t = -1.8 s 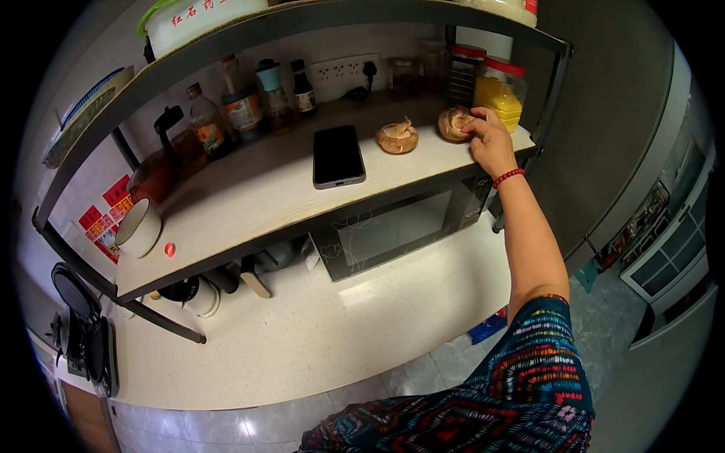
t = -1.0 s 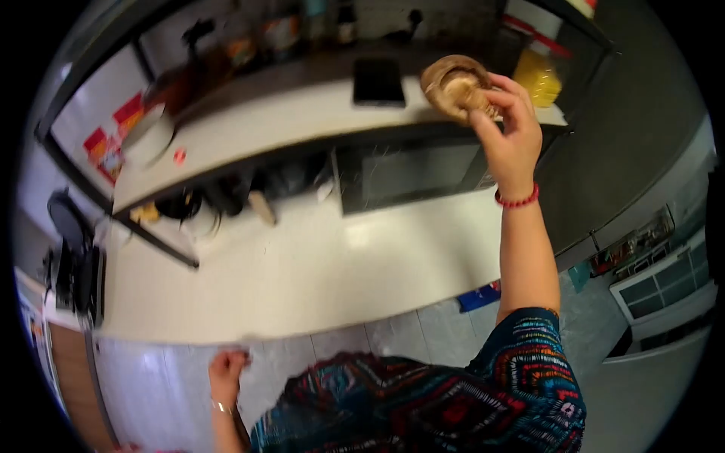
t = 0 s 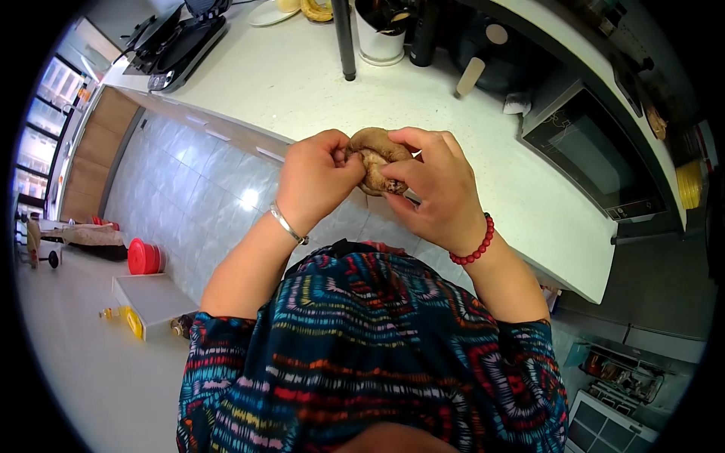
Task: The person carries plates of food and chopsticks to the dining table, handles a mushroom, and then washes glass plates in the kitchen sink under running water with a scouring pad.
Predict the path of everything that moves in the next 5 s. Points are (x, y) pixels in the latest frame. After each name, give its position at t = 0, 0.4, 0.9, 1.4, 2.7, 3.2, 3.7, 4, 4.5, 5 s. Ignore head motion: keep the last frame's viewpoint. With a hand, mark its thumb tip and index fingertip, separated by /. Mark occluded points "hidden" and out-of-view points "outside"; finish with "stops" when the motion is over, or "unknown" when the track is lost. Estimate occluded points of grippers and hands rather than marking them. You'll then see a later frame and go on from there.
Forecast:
large brown mushroom: (377, 159) (375, 162) (357, 166) (350, 162) (328, 148) (325, 158) (341, 159) (346, 153) (344, 164) (556, 123)
left hand: (358, 158)/(349, 157) (336, 167)/(335, 166) (308, 139)/(360, 145) (309, 138)/(355, 141) (275, 134)/(315, 129) (271, 145)/(299, 136) (325, 180)/(298, 133) (318, 168)/(293, 118) (331, 116)/(358, 119) (452, 120)/(465, 134)
right hand: (397, 192)/(391, 172) (388, 192)/(384, 170) (370, 195)/(363, 170) (343, 192)/(339, 173) (350, 171)/(365, 170) (322, 166)/(328, 150) (328, 176)/(329, 143) (326, 164)/(325, 135) (340, 181)/(342, 105) (604, 136)/(630, 111)

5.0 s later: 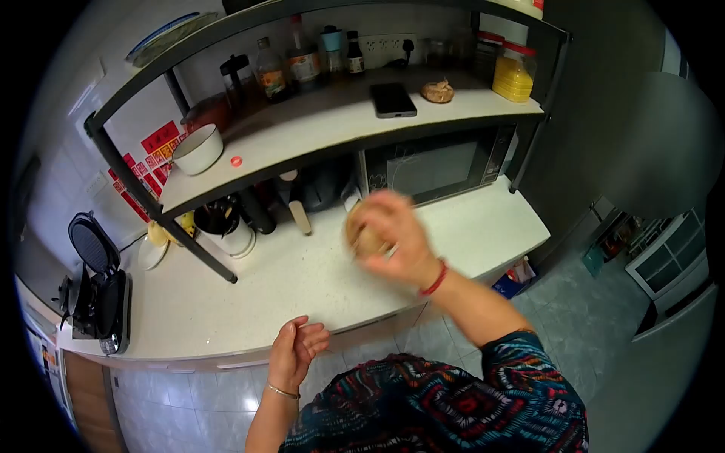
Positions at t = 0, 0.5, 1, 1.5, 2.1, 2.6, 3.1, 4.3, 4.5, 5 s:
large brown mushroom: (368, 231) (488, 87) (505, 98) (505, 98) (505, 98) (505, 98) (505, 98) hidden hidden hidden
smaller brown mushroom: (437, 92) (437, 92) (452, 73) (436, 57) hidden hidden hidden hidden hidden hidden
clear patterned glass plate: (176, 39) (176, 39) (176, 39) (176, 39) (164, 47) (170, 39) (187, 282) (269, 321) (270, 320) (265, 317)
clear patterned glass plate: (177, 42) (177, 42) (177, 42) (177, 42) (166, 52) (172, 44) (190, 284) (271, 324) (272, 322) (267, 320)
slim metal utensil: hidden hidden hidden hidden hidden hidden (135, 346) (221, 329) (230, 318) (253, 313)
left hand: (288, 323)/(306, 320) (330, 317)/(338, 318) (337, 339)/(342, 341) (327, 356)/(332, 356) (263, 387)/(271, 387) (217, 403)/(227, 402) (146, 372)/(165, 346) (222, 362)/(222, 347) (221, 360)/(221, 347) (219, 357)/(216, 344)
right hand: (367, 254)/(363, 218) (487, 84)/(495, 69) (452, 79)/(446, 65) (433, 56)/(435, 51) (118, 72)/(105, 63) (114, 78)/(118, 69) (157, 331)/(147, 331) (223, 331)/(219, 329) (228, 311)/(229, 309) (250, 315)/(252, 307)

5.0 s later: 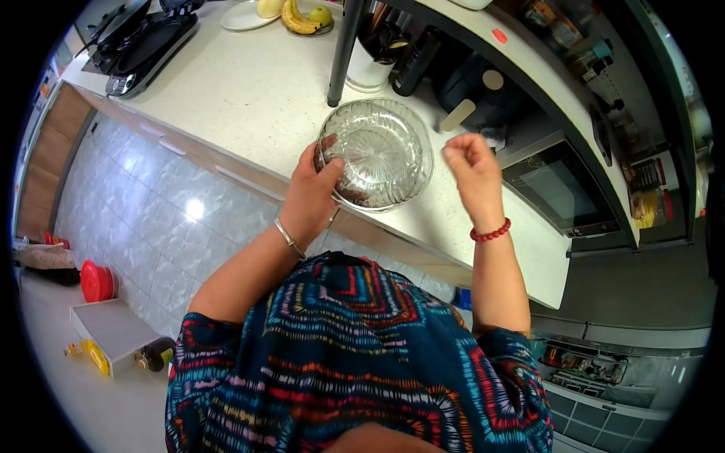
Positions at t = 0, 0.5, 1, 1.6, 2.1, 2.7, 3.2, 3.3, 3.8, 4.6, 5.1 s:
clear patterned glass plate: (375, 152) (412, 148) (418, 138) (388, 139) (410, 123) (430, 117) (434, 119) (428, 122) (438, 121) (439, 127) (445, 134)
clear patterned glass plate: (374, 156) (362, 153) (356, 142) (378, 138) (371, 136) (364, 131) (357, 127) (359, 128) (353, 124) (353, 123) (346, 133)
slim metal utensil: (469, 156) (471, 167) (470, 175) (446, 177) (454, 173) (477, 167) (494, 149) (488, 154) (497, 155) (499, 158) (500, 161)
left hand: (341, 160)/(338, 140) (330, 149)/(337, 136) (312, 143)/(336, 128) (334, 145)/(358, 129) (337, 143)/(360, 128) (350, 163)/(349, 125) (349, 165)/(344, 125) (353, 168)/(346, 126) (351, 172)/(336, 122) (351, 170)/(350, 123) (335, 150)/(334, 133)
right hand: (448, 151)/(453, 145) (455, 151)/(455, 148) (467, 142)/(463, 146) (442, 153)/(448, 133) (451, 154)/(452, 131) (473, 146)/(480, 125) (487, 147)/(496, 126) (481, 149)/(491, 127) (485, 152)/(496, 130) (488, 157)/(500, 135) (489, 161)/(499, 142)

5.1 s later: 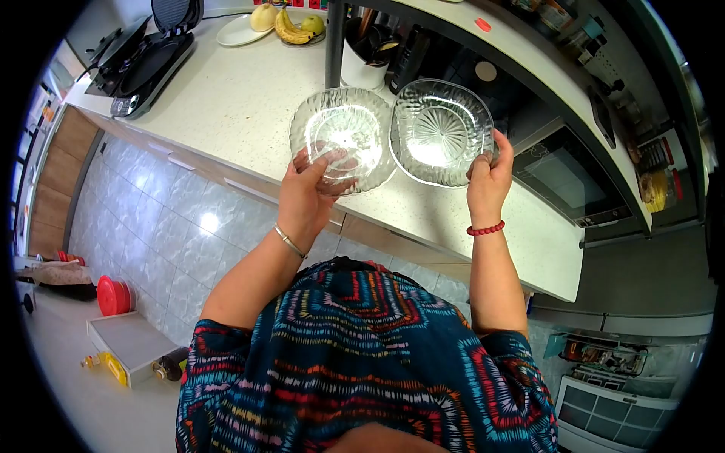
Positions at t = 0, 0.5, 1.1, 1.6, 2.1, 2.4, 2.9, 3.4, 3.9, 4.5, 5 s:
clear patterned glass plate: (442, 133) (441, 143) (446, 160) (359, 226) (350, 247) (354, 250) (386, 159) (392, 165) (325, 174) (154, 220) (87, 281)
clear patterned glass plate: (343, 140) (332, 147) (320, 129) (351, 120) (362, 126) (365, 129) (346, 155) (370, 165) (273, 188) (150, 230) (88, 291)
slim metal utensil: (493, 155) (493, 165) (500, 176) (400, 176) (379, 182) (383, 187) (456, 142) (456, 145) (396, 148) (186, 183) (117, 224)
left hand: (324, 159)/(323, 143) (316, 153)/(314, 156) (300, 133)/(293, 134) (313, 133)/(317, 125) (314, 143)/(327, 131) (317, 145)/(328, 138) (302, 156)/(325, 155) (345, 176)/(338, 171) (240, 203)/(258, 197) (140, 251)/(140, 242) (88, 303)/(87, 298)
right hand: (481, 156)/(490, 135) (482, 167)/(491, 143) (488, 179)/(496, 152) (404, 183)/(398, 170) (379, 193)/(372, 180) (383, 196)/(377, 183) (442, 145)/(442, 132) (443, 147)/(440, 138) (383, 148)/(377, 141) (175, 188)/(181, 185) (108, 205)/(113, 216)

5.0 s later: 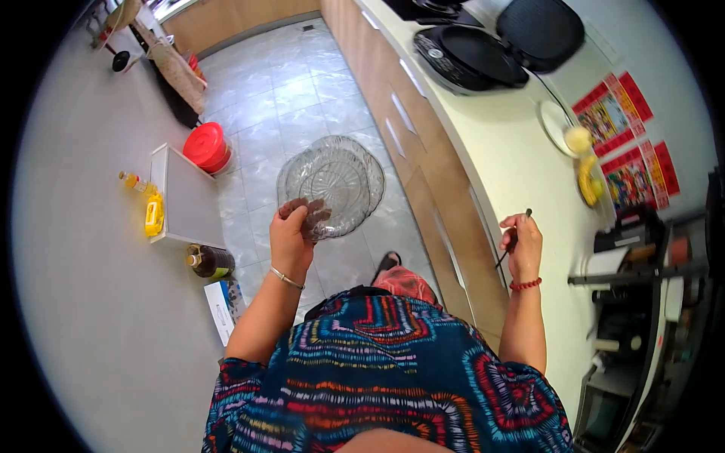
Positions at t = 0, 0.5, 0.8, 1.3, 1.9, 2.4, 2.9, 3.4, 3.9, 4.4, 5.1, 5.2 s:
clear patterned glass plate: (340, 183) (239, 88) (201, 81) (216, 6) outside outside outside outside outside outside outside outside
clear patterned glass plate: (323, 193) (232, 107) (196, 103) (213, 10) outside outside outside outside outside stops
slim metal utensil: (514, 238) (388, 21) outside outside outside outside outside outside hidden hidden outside outside
left hand: (305, 205)/(307, 195) (226, 117)/(227, 115) (192, 109)/(192, 108) (207, 15)/(207, 14) outside outside outside outside outside stops
right hand: (522, 209)/(510, 219) (384, 21)/(380, 29) outside outside outside outside outside outside outside outside outside outside

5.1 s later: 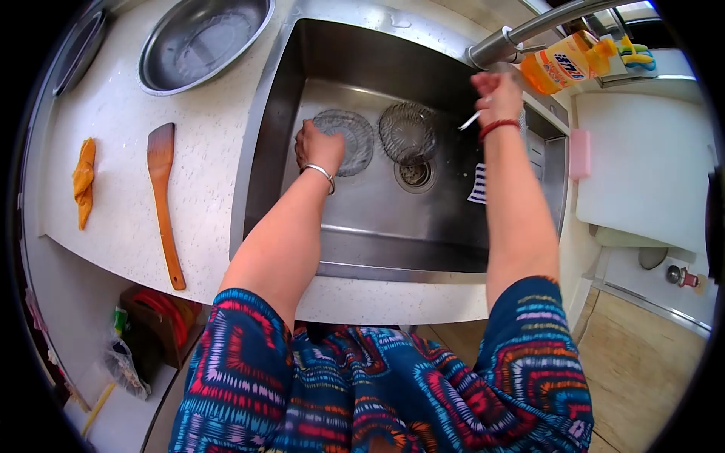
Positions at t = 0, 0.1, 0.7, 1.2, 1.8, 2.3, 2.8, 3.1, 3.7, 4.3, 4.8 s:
clear patterned glass plate: (342, 143) (343, 141) (333, 115) (333, 115) (333, 115) (333, 115) (333, 115) (333, 115) (333, 115) (336, 136) (345, 129)
slim metal utensil: (471, 119) (455, 104) hidden hidden hidden (362, 144) (365, 110) (372, 105) (367, 119) hidden hidden
steel wool scouring pad: hidden hidden hidden hidden hidden hidden hidden hidden (406, 125) (386, 124) (343, 153)
left hand: (334, 136)/(306, 123) (345, 128)/(320, 117) (347, 101)/(350, 107) (327, 98)/(337, 104) (336, 101)/(344, 108) (351, 107)/(364, 108) (369, 121)/(375, 118) (370, 120)/(379, 114) (361, 128)/(368, 126) (319, 127)/(316, 131) (317, 145)/(312, 144)
right hand: (507, 71)/(496, 75) (476, 78)/(462, 78) (522, 35)/(523, 44) (517, 36)/(531, 48) (529, 50)/(528, 58) (367, 141)/(356, 116) (476, 146)/(498, 149) (477, 150)/(501, 144) (407, 122)/(410, 116) (378, 125)/(388, 117) (347, 160)/(353, 145)

